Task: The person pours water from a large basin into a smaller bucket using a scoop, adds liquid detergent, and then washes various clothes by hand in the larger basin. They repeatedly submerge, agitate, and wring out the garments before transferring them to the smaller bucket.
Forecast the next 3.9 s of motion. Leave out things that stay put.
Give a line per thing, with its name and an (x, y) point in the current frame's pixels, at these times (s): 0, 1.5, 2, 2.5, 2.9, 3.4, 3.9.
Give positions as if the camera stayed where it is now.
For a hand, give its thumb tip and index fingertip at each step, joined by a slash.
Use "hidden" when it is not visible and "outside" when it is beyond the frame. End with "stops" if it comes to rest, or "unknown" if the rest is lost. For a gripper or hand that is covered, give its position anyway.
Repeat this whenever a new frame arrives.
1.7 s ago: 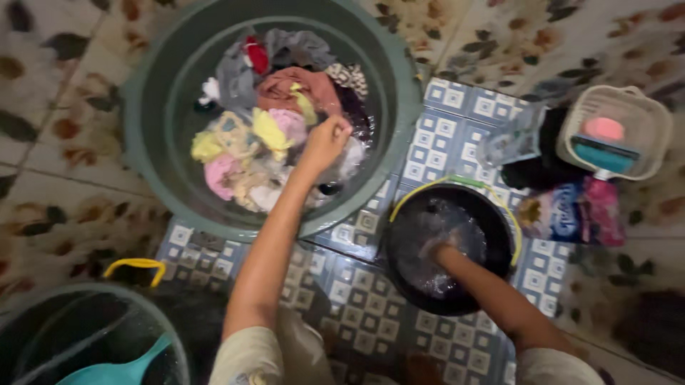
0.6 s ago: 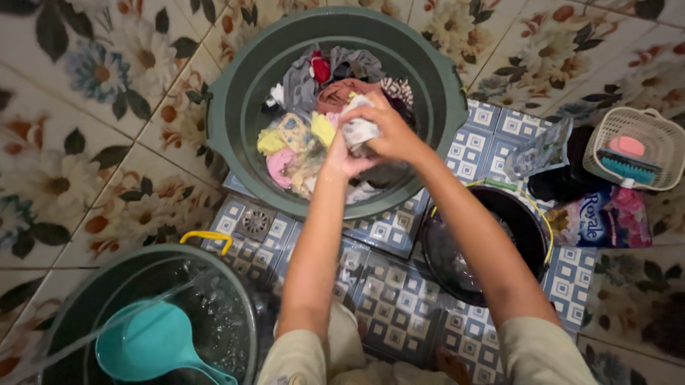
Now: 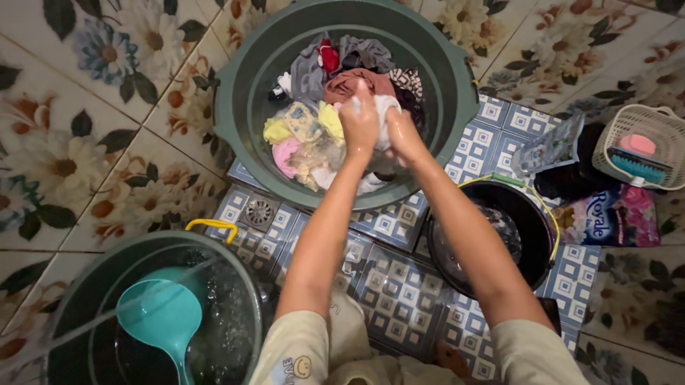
white garment: (377, 118) (488, 242) stops
brown and white striped garment: (407, 82) (403, 93) (411, 115) (404, 85) (367, 113) (356, 137) (359, 135)
left hand: (365, 84)/(371, 108) (356, 178)/(351, 171) (359, 138)/(354, 126) (371, 127)/(366, 104) (330, 127)/(322, 116) (349, 158)/(341, 137) (343, 154)/(340, 146)
right hand: (387, 109)/(376, 123) (397, 103)/(393, 94) (403, 114)/(399, 103) (420, 9)/outside (406, 88)/(408, 77) (362, 167)/(359, 132) (366, 163)/(368, 126)

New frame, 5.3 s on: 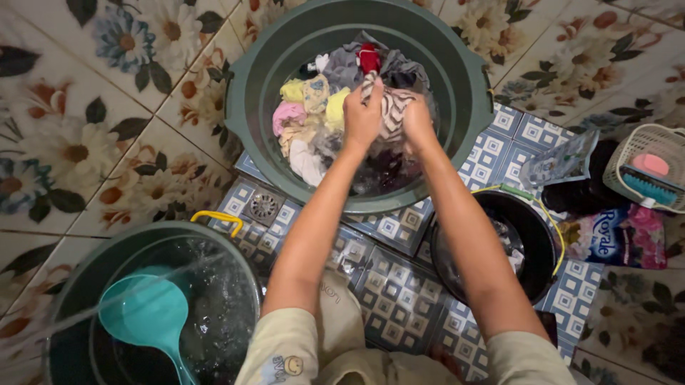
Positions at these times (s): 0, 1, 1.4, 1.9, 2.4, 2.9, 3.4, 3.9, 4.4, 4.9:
brown and white striped garment: (390, 109) (410, 182) (423, 220) (496, 254) stops
beige garment: (301, 136) (301, 136) (301, 136) (301, 136) (301, 136) (295, 138) (310, 124) (348, 77) (365, 127) (359, 142)
left hand: (378, 83)/(378, 94) (429, 194)/(428, 189) (446, 241)/(438, 231) (384, 175)/(380, 167) (349, 171)/(346, 161) (322, 139)/(321, 136) (321, 89)/(318, 89) (322, 1)/outside (350, 136)/(338, 106) (356, 175)/(347, 156)
right hand: (399, 98)/(385, 93) (384, 161)/(382, 171) (402, 193)/(398, 199) (509, 234)/(491, 216) (392, 187)/(391, 177) (392, 154)/(386, 143) (383, 149)/(377, 134) (367, 118)/(371, 103) (401, 101)/(397, 90) (386, 160)/(386, 157)

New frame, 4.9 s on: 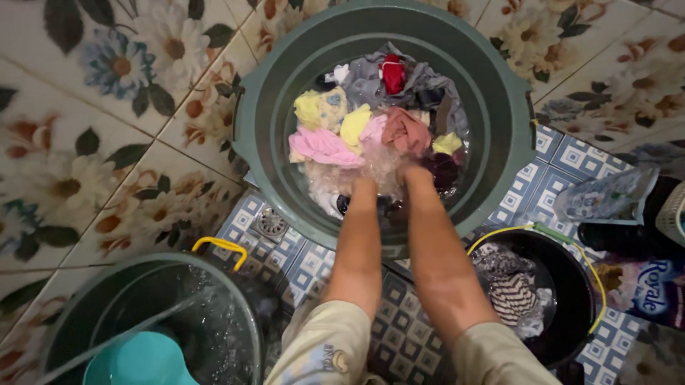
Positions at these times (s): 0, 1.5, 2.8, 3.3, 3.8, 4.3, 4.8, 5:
beige garment: (377, 169) (412, 233) outside stops
rust-red garment: (406, 130) (406, 130) (414, 162) (403, 149) (409, 159) (399, 162) (418, 140) (427, 170)
left hand: (370, 198)/(362, 176) (418, 165)/(407, 152) (413, 172)/(408, 162) (403, 205)/(399, 199) (425, 179)/(397, 133) (377, 146)/(386, 129) (386, 156)/(393, 143) (377, 163)/(394, 153)
right hand: (404, 185)/(404, 180) (425, 159)/(421, 162) (524, 255)/(526, 239) (407, 160)/(408, 153) (421, 147)/(411, 141) (425, 188)/(429, 147) (460, 141)/(468, 113) (440, 169)/(437, 136)

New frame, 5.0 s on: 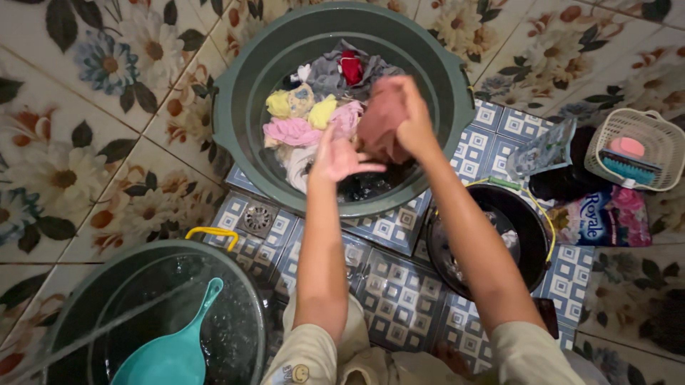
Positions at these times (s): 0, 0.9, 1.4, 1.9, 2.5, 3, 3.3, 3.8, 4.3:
rust-red garment: (383, 121) (381, 137) (477, 219) (467, 262) (466, 241) hidden hidden hidden hidden
long yellow sock: hidden hidden (379, 138) (372, 137) (356, 158) (340, 103) (335, 136) (366, 133) (370, 172)
yellow sock: (408, 126) (408, 126) (408, 126) (408, 126) (408, 126) (399, 127) (408, 130) (376, 127) (371, 167)
left hand: (343, 132)/(357, 125) (391, 142)/(387, 124) (423, 180)/(422, 162) (371, 171)/(366, 161) (356, 160)/(351, 157) (326, 63)/(328, 49) (335, 100)/(335, 91) (355, 101)/(349, 87) (326, 175)/(327, 168)
right hand: (393, 116)/(385, 86) (380, 127)/(376, 137) (496, 207)/(482, 187) (451, 274)/(457, 258) (453, 221)/(461, 225) (399, 139)/(394, 132) (403, 121)/(406, 120) (367, 108)/(369, 104) (370, 155)/(374, 153)

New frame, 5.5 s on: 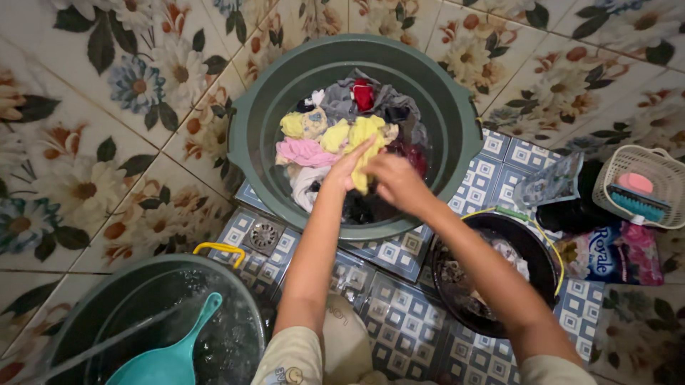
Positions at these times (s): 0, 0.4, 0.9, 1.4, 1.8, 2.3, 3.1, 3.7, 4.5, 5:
long yellow sock: (364, 150) (364, 174) (386, 188) (444, 210) (483, 282) stops
yellow sock: (370, 137) (383, 152) (388, 183) (452, 216) (505, 284) stops
pale yellow cloth: (334, 136) (334, 136) (334, 136) (334, 136) (335, 131) (343, 133) (367, 175) (373, 123) (372, 148) (419, 195)
bright pink cloth: (304, 153) (304, 153) (304, 153) (304, 153) (304, 153) (325, 156) (359, 204) (369, 148) (393, 165) (432, 203)
left hand: (368, 139)/(379, 147) (390, 178)/(388, 181) (385, 162)/(382, 159) (425, 206)/(425, 186) (330, 159)/(337, 141) (338, 112)/(339, 116) (366, 186)/(367, 178) (336, 114)/(342, 107) (380, 132)/(383, 141) (429, 201)/(427, 190)
right hand: (381, 181)/(367, 167) (378, 171)/(370, 146) (372, 185)/(377, 184) (441, 223)/(435, 216) (478, 238)/(476, 211) (387, 200)/(390, 182) (387, 197)/(392, 185) (402, 161)/(402, 140) (402, 144)/(390, 153) (427, 181)/(424, 188)

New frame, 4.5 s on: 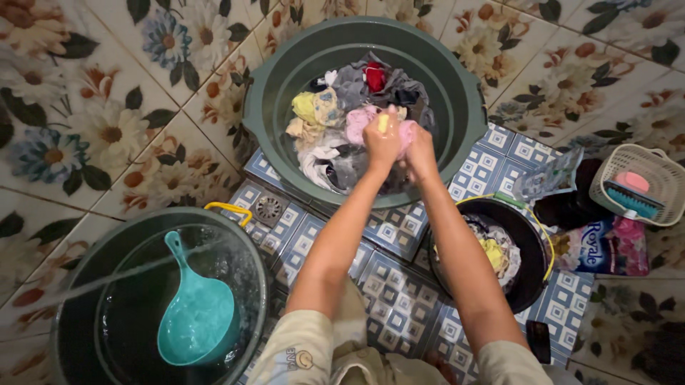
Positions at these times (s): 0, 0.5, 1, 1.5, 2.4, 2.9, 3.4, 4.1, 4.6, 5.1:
pale yellow cloth: (383, 124) (423, 171) hidden hidden hidden hidden hidden hidden hidden hidden
bright pink cloth: (402, 135) (436, 173) (489, 282) stops
light pink cloth: (360, 122) (360, 122) (372, 130) (361, 139) (366, 190) (397, 219) (344, 337) (414, 227) (425, 232) (439, 232)
left hand: (392, 109)/(394, 119) (432, 175)/(431, 166) (369, 158)/(369, 151) (360, 168)/(358, 166) (350, 163)/(371, 185) (391, 199)/(390, 208) (365, 197)/(360, 196) (398, 186)/(432, 219) (437, 224)/(432, 236) (426, 203)/(441, 225)
right hand: (412, 123)/(399, 132) (432, 162)/(428, 168) (470, 191)/(474, 191) (387, 186)/(386, 172) (377, 192)/(367, 175) (409, 219)/(400, 207) (334, 340)/(325, 333) (402, 229)/(398, 205) (416, 241)/(414, 206) (431, 215)/(439, 214)

